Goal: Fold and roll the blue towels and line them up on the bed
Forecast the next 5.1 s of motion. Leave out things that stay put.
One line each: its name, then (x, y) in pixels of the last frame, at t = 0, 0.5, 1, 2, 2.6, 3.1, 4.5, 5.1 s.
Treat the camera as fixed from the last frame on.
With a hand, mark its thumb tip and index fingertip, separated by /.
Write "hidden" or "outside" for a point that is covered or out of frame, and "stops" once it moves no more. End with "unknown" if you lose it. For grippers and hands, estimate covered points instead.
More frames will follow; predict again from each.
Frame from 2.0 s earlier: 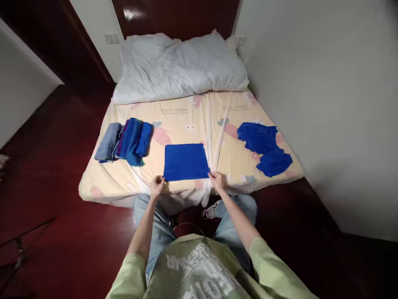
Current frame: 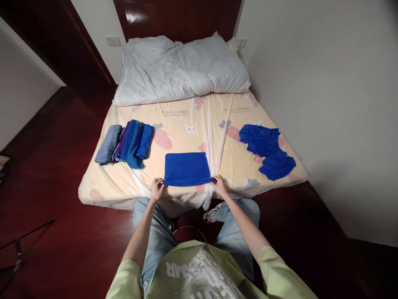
small blue towel: (187, 169) (187, 168) (187, 168) (186, 168) (187, 175) (187, 171) (186, 173) (187, 180)
left hand: (166, 182)/(166, 181) (164, 179)/(164, 182) (164, 179)/(164, 182) (168, 186)/(174, 175) (165, 194)/(172, 183) (167, 178)/(166, 175) (169, 187)/(172, 178) (165, 192)/(172, 182)
right hand: (210, 180)/(209, 180) (211, 175)/(213, 182) (211, 175)/(214, 182) (207, 182)/(202, 174) (212, 188)/(204, 181) (209, 174)/(209, 176) (210, 182)/(203, 175) (213, 187)/(204, 179)

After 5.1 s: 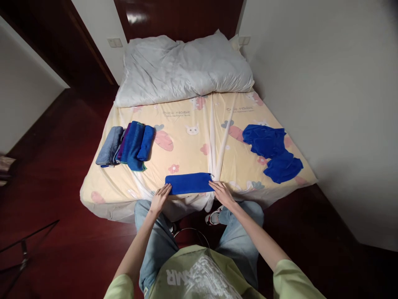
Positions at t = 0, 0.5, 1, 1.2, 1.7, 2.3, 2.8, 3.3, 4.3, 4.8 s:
small blue towel: (188, 183) (188, 178) (189, 175) (189, 175) (189, 175) (189, 174) (191, 173) (179, 161) (155, 154) (153, 151)
left hand: (166, 194)/(173, 184) (167, 184)/(168, 179) (167, 176)/(165, 173) (167, 176)/(166, 173) (168, 175)/(166, 173) (171, 182)/(173, 175) (170, 180)/(174, 174) (169, 177)/(167, 175) (158, 167)/(156, 155) (155, 166)/(154, 158)
right hand: (215, 189)/(206, 181) (212, 181)/(209, 176) (209, 174)/(212, 177) (208, 173)/(212, 176) (208, 173)/(210, 175) (207, 174)/(213, 178) (206, 171)/(211, 170) (187, 150)/(190, 147) (146, 146)/(139, 146) (145, 141)/(138, 140)

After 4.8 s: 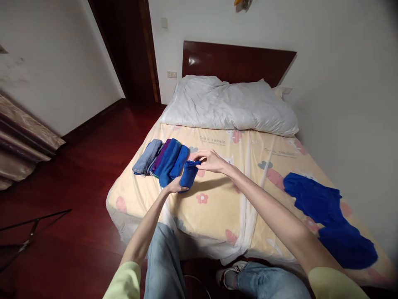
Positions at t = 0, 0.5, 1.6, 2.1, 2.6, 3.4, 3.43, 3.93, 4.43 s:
small blue towel: (189, 173) (185, 169) (177, 166) stops
long blue towel: (348, 246) (348, 246) (348, 246) (348, 246) (354, 239) (355, 238) (357, 240) (299, 265) outside
left hand: (189, 190)/(189, 180) (188, 184)/(184, 177) (173, 259)/(174, 255) (179, 247)/(172, 232) unknown
right hand: (198, 166)/(192, 163) (192, 161)/(188, 158) (268, 250)/(264, 254) (304, 294)/outside (335, 245)/(337, 239) (397, 243)/(396, 239) outside outside outside

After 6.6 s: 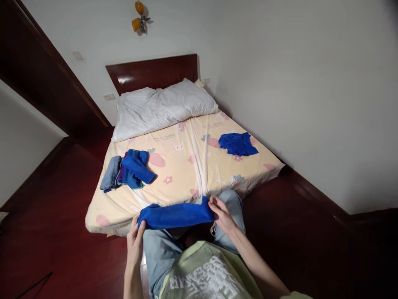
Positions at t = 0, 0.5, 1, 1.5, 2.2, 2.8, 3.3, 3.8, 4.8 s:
long blue towel: (176, 216) (193, 226) (171, 202) (171, 191) (197, 168) (199, 159) (200, 159) (201, 172) (196, 171)
right hand: (208, 203)/(211, 205) (183, 207)/(189, 207) (199, 210)/(199, 207) (230, 195)/(232, 193) (275, 141)/(275, 139) (281, 129)/(281, 128) (287, 133)/(286, 131) (243, 137)/(243, 138) (224, 146)/(225, 146)

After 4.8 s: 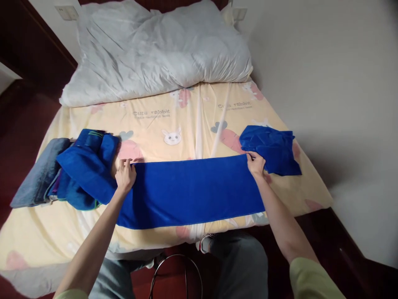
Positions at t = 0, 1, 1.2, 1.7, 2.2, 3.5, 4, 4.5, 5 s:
long blue towel: (190, 192) (192, 191) (192, 192) (193, 191) (198, 191) (192, 191) stops
left hand: (135, 165)/(134, 160) (148, 172)/(142, 162) (149, 176)/(143, 165) (143, 204)/(140, 190) (137, 212)/(134, 198) (143, 210)/(138, 195) (110, 290)/(114, 269) outside outside
right hand: (247, 154)/(247, 151) (249, 156)/(251, 150) (245, 162)/(247, 154) (246, 189)/(246, 177) (253, 197)/(257, 183) (257, 197)/(262, 185) (256, 251)/(250, 233) (202, 246)/(203, 239) (197, 228)/(196, 228)

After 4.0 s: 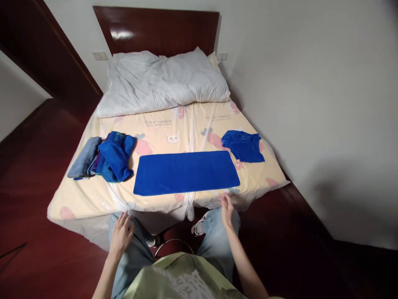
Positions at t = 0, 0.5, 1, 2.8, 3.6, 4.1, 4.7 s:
left hand: (133, 223)/(134, 214) (167, 245)/(172, 246) (159, 253)/(163, 255) (189, 154)/(185, 154) (189, 152)/(187, 153) (189, 150)/(187, 152) (183, 137)/(178, 144)
right hand: (224, 198)/(222, 191) (191, 198)/(192, 197) (189, 191)/(188, 191) (190, 191)/(188, 190) (191, 190)/(190, 190) (192, 191)/(191, 193) (199, 185)/(196, 187)

